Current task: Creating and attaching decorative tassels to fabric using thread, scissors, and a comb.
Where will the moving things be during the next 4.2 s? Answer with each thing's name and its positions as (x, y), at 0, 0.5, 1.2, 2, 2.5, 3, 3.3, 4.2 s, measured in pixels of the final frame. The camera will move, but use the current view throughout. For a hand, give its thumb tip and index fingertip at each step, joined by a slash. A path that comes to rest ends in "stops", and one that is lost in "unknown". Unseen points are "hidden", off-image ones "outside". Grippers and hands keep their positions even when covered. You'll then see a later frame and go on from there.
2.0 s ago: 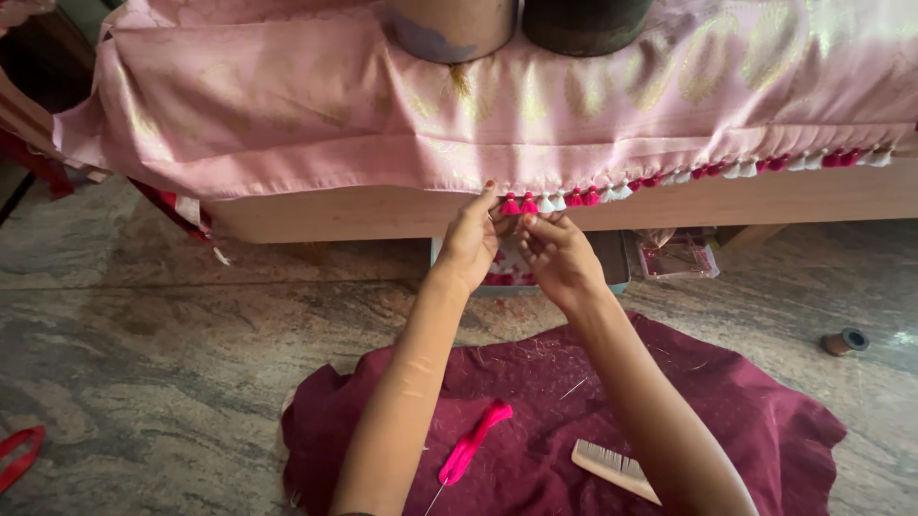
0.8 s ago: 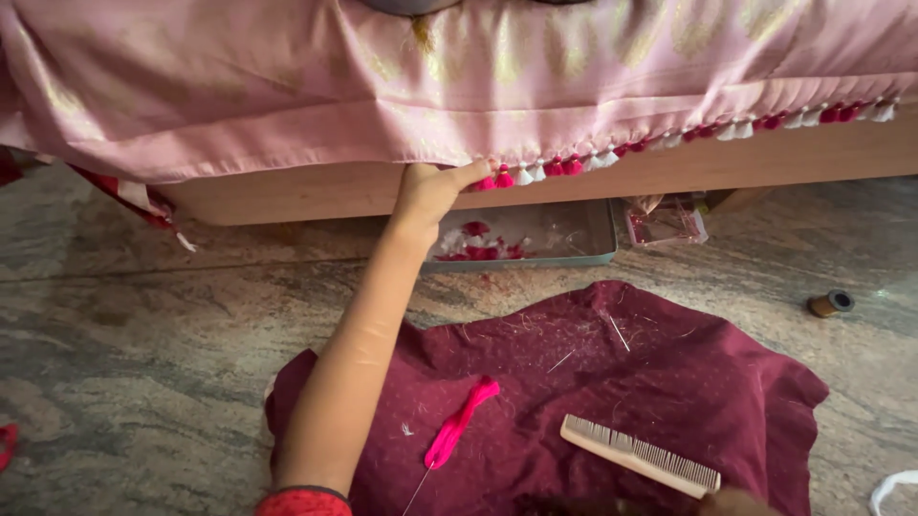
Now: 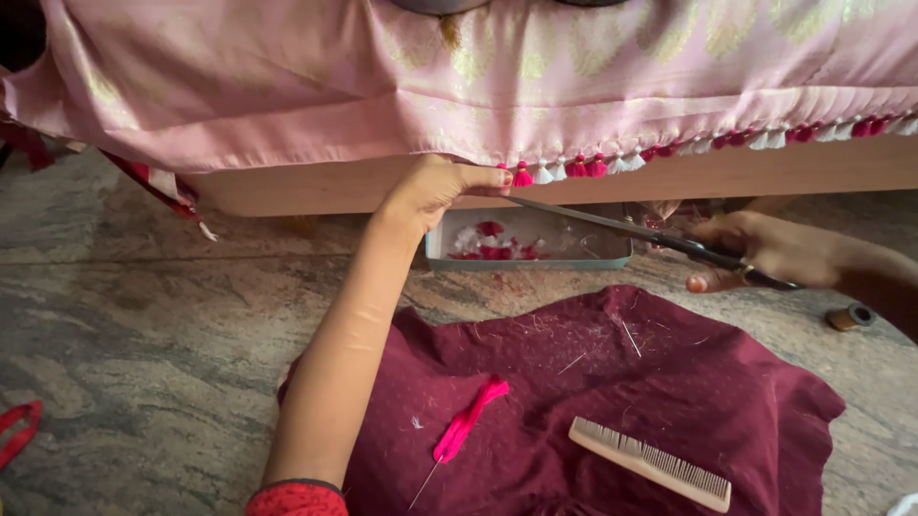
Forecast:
black-handled scissors: (667, 241) (664, 223) (671, 235) (664, 221) (673, 234) (672, 223) (667, 218) (673, 223)
right hand: (692, 289)/(694, 270) (683, 271)/(714, 253) (697, 285)/(717, 268) (683, 269)/(722, 256) (695, 283)/(706, 259) (698, 275)/(715, 257) (689, 264)/(703, 248) (692, 277)/(704, 249)

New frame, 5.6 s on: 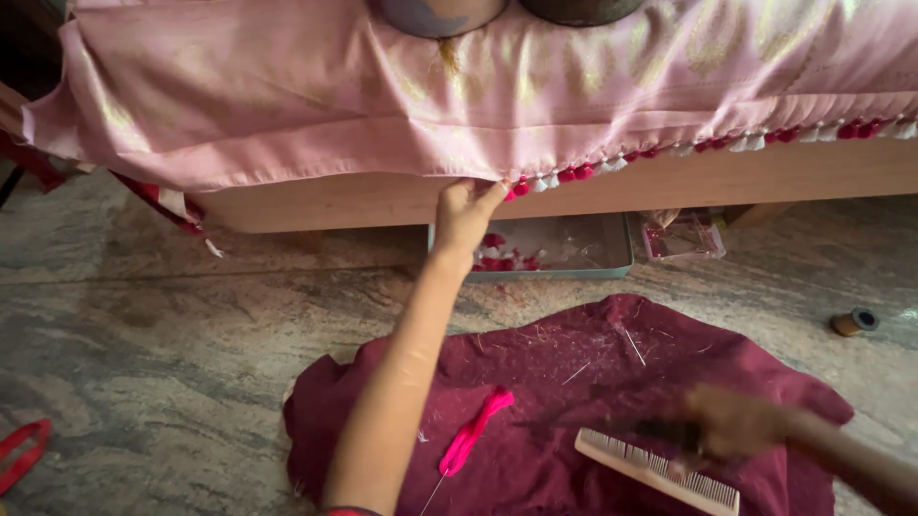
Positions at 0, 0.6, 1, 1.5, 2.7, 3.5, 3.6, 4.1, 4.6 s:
black-handled scissors: (660, 427) (627, 481) outside outside stops
left hand: (508, 186)/(508, 184) (502, 188)/(510, 186) (500, 190)/(504, 191) (502, 191)/(502, 190) (517, 189)/(518, 196) (530, 188)/(535, 186) (533, 192)/(535, 190) (497, 182)/(531, 177) (487, 180)/(540, 181)

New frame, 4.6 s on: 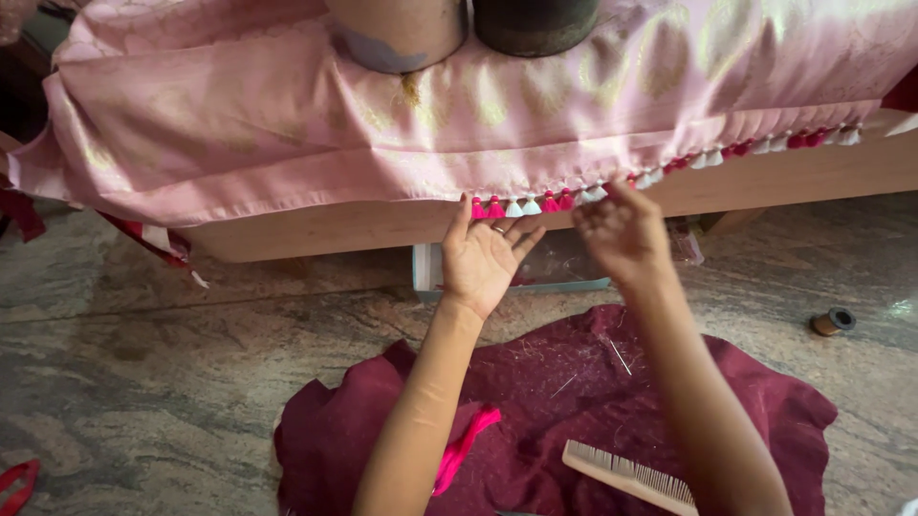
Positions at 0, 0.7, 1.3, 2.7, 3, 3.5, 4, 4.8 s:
white thread bundle: hidden hidden hidden (902, 499) (902, 499) (902, 499) (902, 499) (866, 436)
left hand: (461, 198)/(515, 195) (469, 193)/(504, 192) (473, 197)/(513, 199) (449, 210)/(486, 204) (473, 241)/(501, 220) (484, 354)/(499, 342) (508, 361)/(520, 352) (775, 468)/(774, 448)
right hand: (609, 178)/(604, 185) (525, 226)/(541, 210) (559, 193)/(554, 191) (582, 271)/(594, 265) (689, 338)/(695, 337) outside (874, 511)/(891, 510) outside

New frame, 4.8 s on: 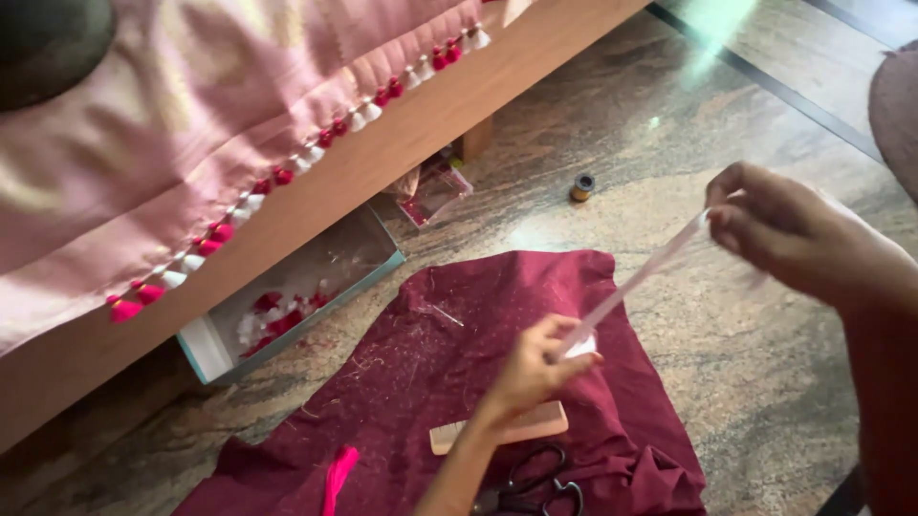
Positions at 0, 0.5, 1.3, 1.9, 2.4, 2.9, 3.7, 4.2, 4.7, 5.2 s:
beige comb: (502, 427) (502, 427) (499, 421) (590, 343) (551, 350) (564, 342) (566, 328) (581, 301) (592, 285) (608, 341)
white thread bundle: (638, 277) (492, 338) (506, 338) (493, 349) (485, 366) (483, 372) (477, 376) (470, 388) (470, 385) (463, 384)
left hand: (592, 350)/(588, 331) (463, 313)/(459, 303) (455, 338)/(449, 328) (440, 361)/(437, 353) (440, 383)/(434, 378) (428, 404)/(422, 396) (419, 413)/(417, 404) (414, 427)/(413, 418) (408, 430)/(407, 421) (398, 425)/(396, 418)
right hand: (707, 233)/(703, 236) (505, 351)/(488, 334) (525, 431)/(501, 397) (593, 359)/(588, 341) (566, 363)/(552, 345) (568, 365)/(560, 346) (580, 342)/(569, 329) (586, 322)/(580, 309) (590, 300)/(590, 289) (615, 349)/(606, 334)

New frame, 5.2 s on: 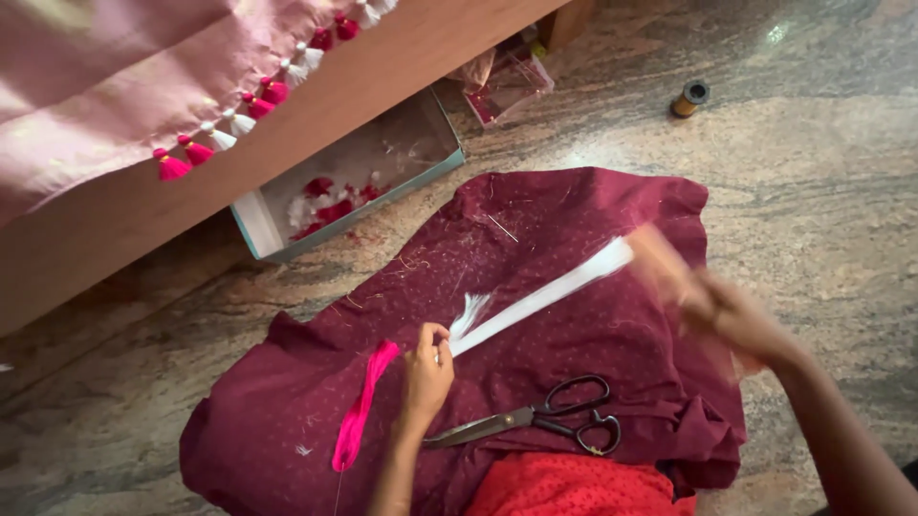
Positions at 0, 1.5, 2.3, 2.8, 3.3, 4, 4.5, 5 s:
beige comb: (688, 294) (529, 374) stops
white thread bundle: (514, 312) (298, 398) (302, 421) (295, 431) (285, 442) (280, 428) (273, 434) (270, 437)
large sewing needle: (502, 228) (502, 228) (502, 228) (502, 228) (517, 219) (407, 283) (426, 312) (425, 318)
left hand: (444, 340)/(444, 332) (196, 442)/(181, 448) (422, 361)/(412, 354) (425, 357)/(419, 352) (396, 332)/(399, 326) (393, 314)/(398, 314) (402, 320)/(408, 315) (394, 317)/(400, 321)
right hand: (691, 305)/(682, 288) (435, 313)/(430, 309) (432, 353)/(425, 350) (458, 314)/(447, 313) (530, 222)/(540, 218) (445, 280)/(438, 274) (441, 305)/(443, 305) (440, 311)/(442, 307)

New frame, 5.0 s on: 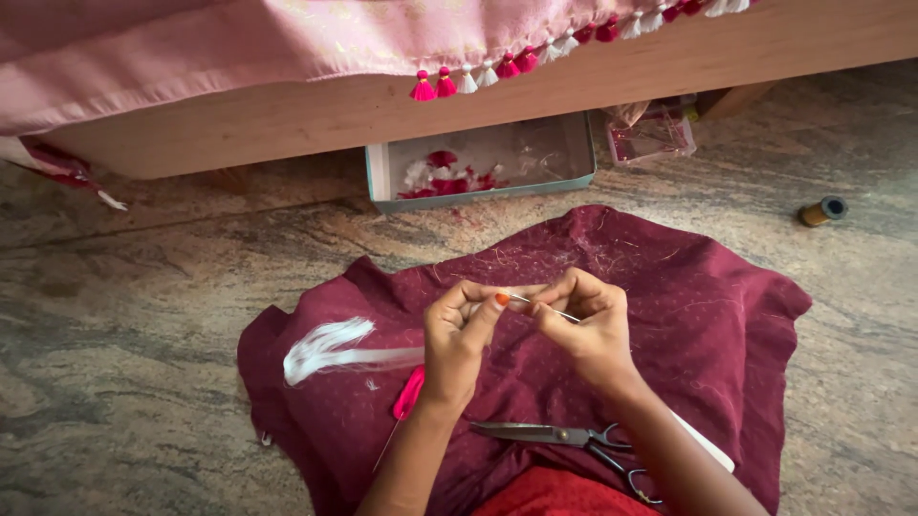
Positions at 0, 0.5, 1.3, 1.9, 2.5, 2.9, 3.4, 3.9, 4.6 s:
white thread bundle: (351, 358) (348, 364) (350, 361) (351, 377) (362, 377) (363, 378) (362, 376) (364, 376) (370, 378)
large sewing needle: (546, 308) (510, 300) (535, 307) (517, 311) (502, 303) hidden hidden hidden hidden
left hand: (498, 297)/(500, 302) (485, 286)/(498, 292) (505, 301)/(510, 300) (496, 295)/(509, 303) (494, 296)/(503, 298) (494, 289)/(504, 294) (520, 305)/(520, 282) (523, 322)/(518, 298) (520, 298)/(519, 305)
right hand: (538, 308)/(542, 305) (520, 312)/(521, 311) (547, 315)/(553, 316) (529, 325)/(531, 325) (526, 317)/(521, 307) (520, 290)/(517, 285) (528, 293)/(522, 299) (529, 302)/(522, 310) (541, 307)/(536, 296)

